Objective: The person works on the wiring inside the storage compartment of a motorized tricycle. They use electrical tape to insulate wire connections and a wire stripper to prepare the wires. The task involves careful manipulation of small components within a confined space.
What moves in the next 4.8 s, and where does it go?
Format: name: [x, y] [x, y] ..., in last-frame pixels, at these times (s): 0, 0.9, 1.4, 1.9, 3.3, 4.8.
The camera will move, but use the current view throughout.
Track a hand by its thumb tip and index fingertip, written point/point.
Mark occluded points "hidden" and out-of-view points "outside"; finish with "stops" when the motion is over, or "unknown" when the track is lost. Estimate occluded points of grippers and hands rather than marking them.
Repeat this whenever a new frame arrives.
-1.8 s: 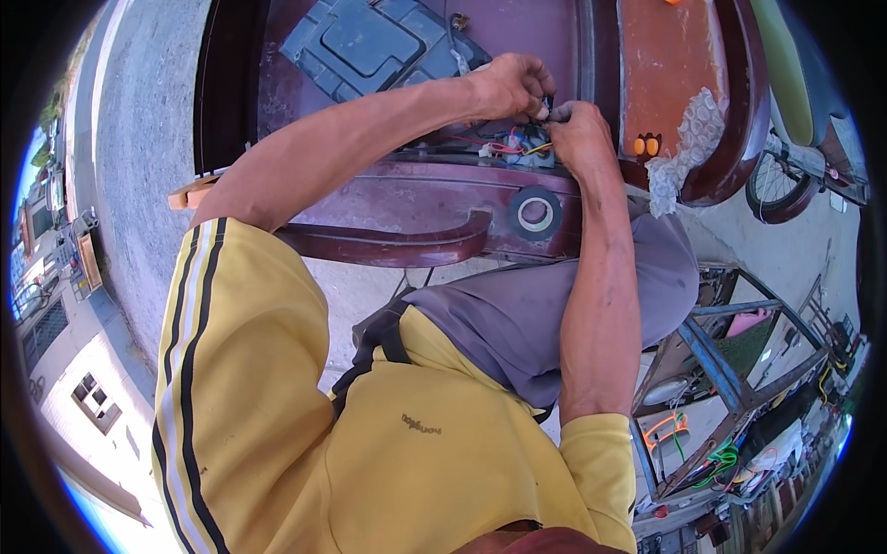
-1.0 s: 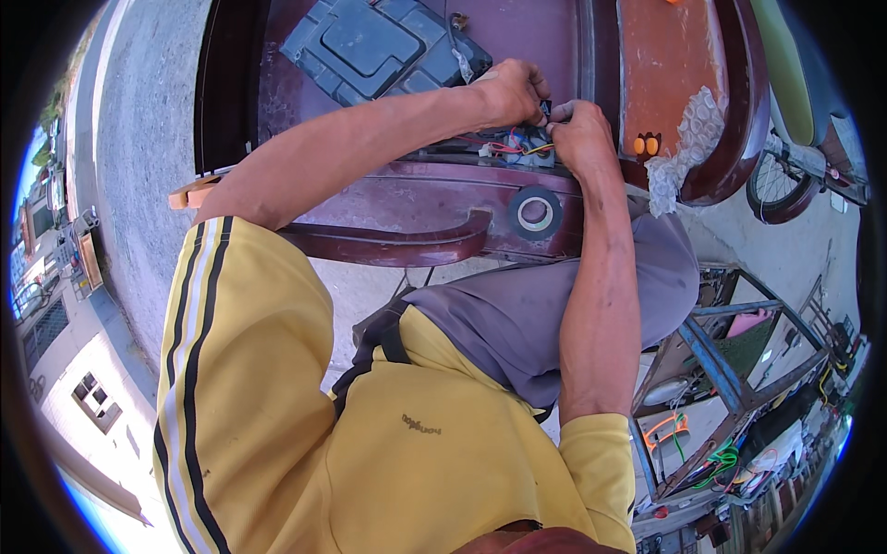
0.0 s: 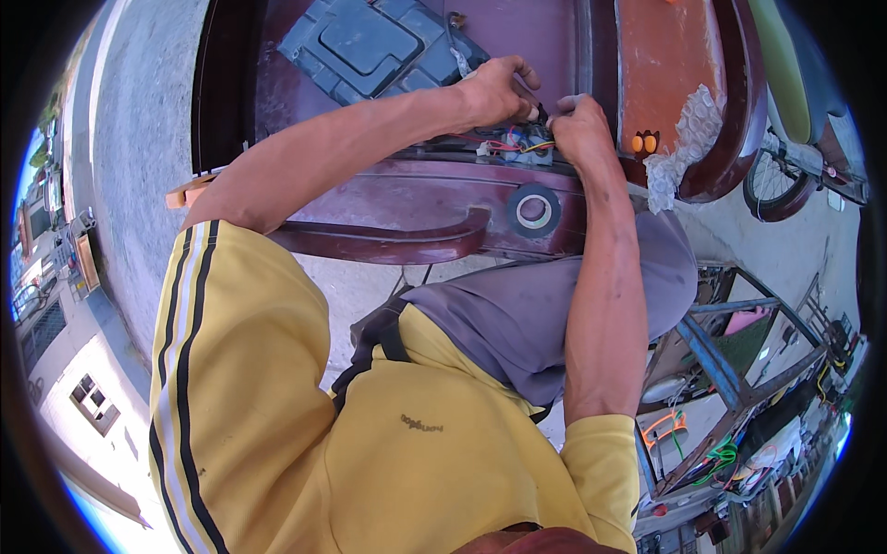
left hand: [535, 116]/[532, 90] [534, 115]/[535, 104] [537, 116]/[538, 108] [541, 121]/[528, 120] [544, 121]/[547, 119] [542, 115]/[534, 111]

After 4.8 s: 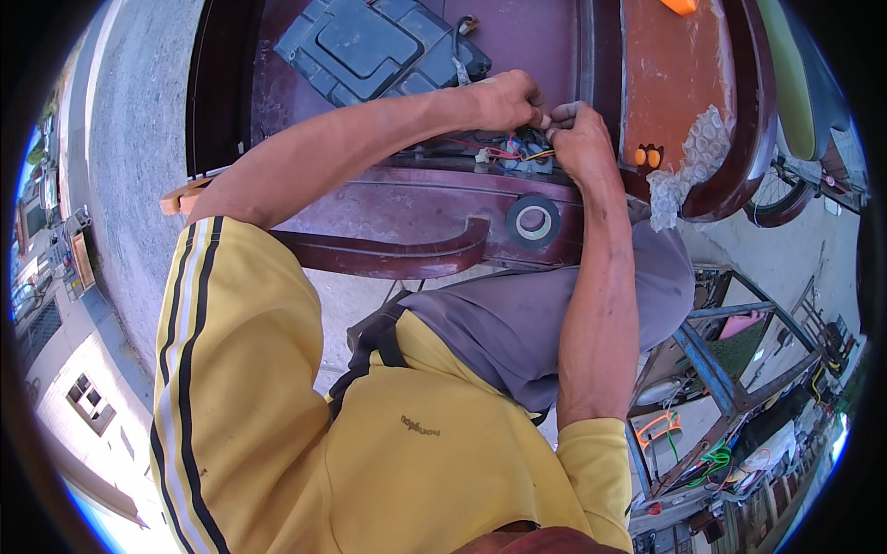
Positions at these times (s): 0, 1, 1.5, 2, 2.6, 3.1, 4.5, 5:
left hand: [543, 120]/[534, 116] [541, 121]/[541, 113] [540, 118]/[543, 107] [537, 112]/[539, 104] [539, 125]/[544, 114] [536, 128]/[527, 122] [538, 127]/[530, 128] [530, 135]/[531, 129]

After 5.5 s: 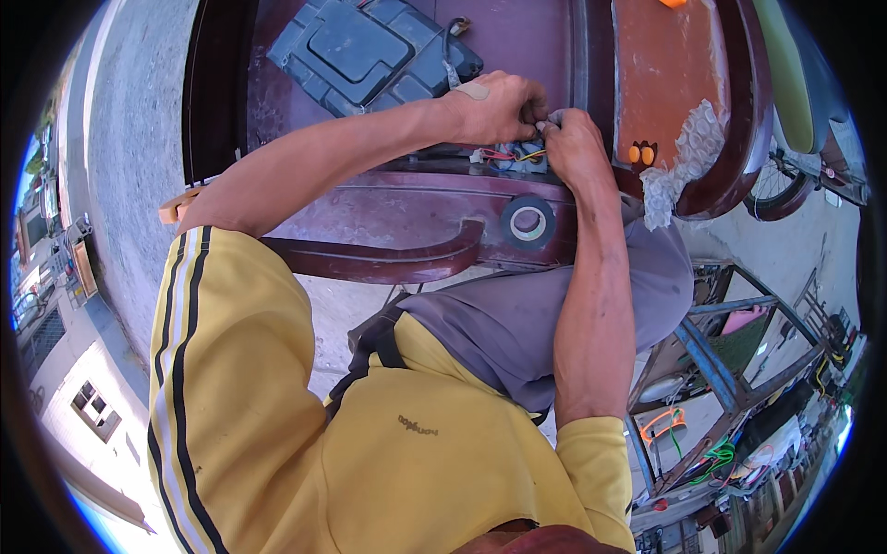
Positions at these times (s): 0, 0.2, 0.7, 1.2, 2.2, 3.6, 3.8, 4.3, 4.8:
left hand: [528, 128]/[532, 116] [529, 120]/[534, 111] [529, 118]/[524, 115] [531, 127]/[521, 115] [529, 140]/[524, 137] [523, 128]/[520, 124] [527, 130]/[524, 124] [531, 126]/[525, 118] [523, 146]/[513, 124]
right hand: [548, 124]/[555, 130] [548, 125]/[555, 133] [546, 124]/[549, 126] [547, 124]/[550, 127] [547, 131]/[546, 125] [570, 106]/[567, 94] [568, 98]/[562, 85] [563, 132]/[566, 107] [564, 135]/[560, 116]

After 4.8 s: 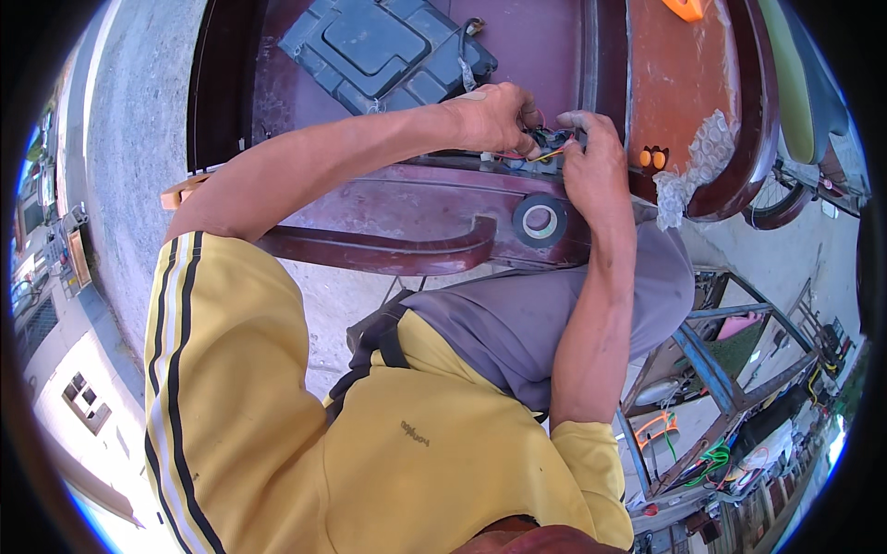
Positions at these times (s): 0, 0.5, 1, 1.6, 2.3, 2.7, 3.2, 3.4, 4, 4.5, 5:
bundle of colored wires with connectors: [547, 144] [528, 149] [532, 145] [548, 148] [549, 148] [546, 147] [539, 152] [544, 150] [539, 149] stops
left hand: [532, 146]/[523, 125] [531, 133]/[532, 117] [522, 136]/[535, 118] [539, 136]/[537, 113] [545, 145]/[546, 131] [545, 141]/[539, 128] [541, 145]/[539, 134] [542, 145]/[541, 132] [538, 140]/[538, 135] [548, 137]/[536, 134] [540, 130]/[541, 123]
right hand: [573, 137]/[569, 119] [553, 142]/[558, 140] [559, 146]/[561, 143] [576, 147]/[576, 132] [571, 141]/[577, 123] [572, 139]/[573, 125] [559, 135]/[565, 134] [565, 135]/[571, 134] [571, 138]/[585, 133] [571, 132]/[576, 131] [566, 126]/[571, 127]

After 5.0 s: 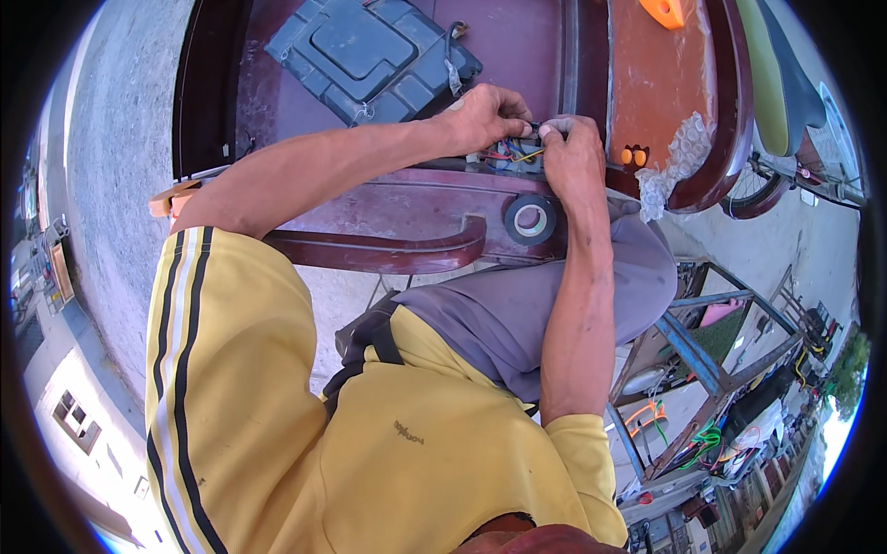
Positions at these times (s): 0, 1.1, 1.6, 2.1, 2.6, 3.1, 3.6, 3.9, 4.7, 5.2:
left hand: [524, 132]/[525, 125] [522, 121]/[521, 114] [517, 119]/[519, 103] [509, 134]/[510, 119] [510, 129]/[516, 123] [519, 129]/[518, 118] [524, 114]/[520, 114] [524, 111]/[523, 116] [524, 118]/[525, 116] [527, 124]/[532, 110]
right hand: [549, 128]/[553, 129] [538, 122]/[538, 115] [537, 125]/[537, 119] [537, 125]/[539, 115] [536, 133]/[537, 125] [540, 130]/[541, 122] stops

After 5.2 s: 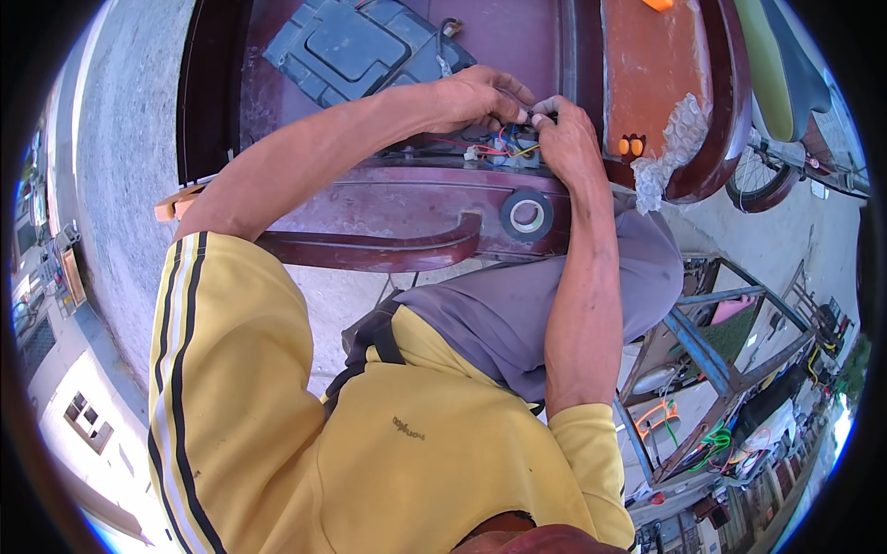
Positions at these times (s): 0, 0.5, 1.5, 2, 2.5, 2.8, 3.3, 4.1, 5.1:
left hand: [524, 118]/[529, 104] [521, 128]/[524, 100] [521, 103]/[520, 100] [515, 96]/[514, 94] [520, 89]/[518, 92] [515, 89]/[515, 91] [526, 96]/[522, 91] [523, 105]/[518, 92] [522, 104]/[523, 98]

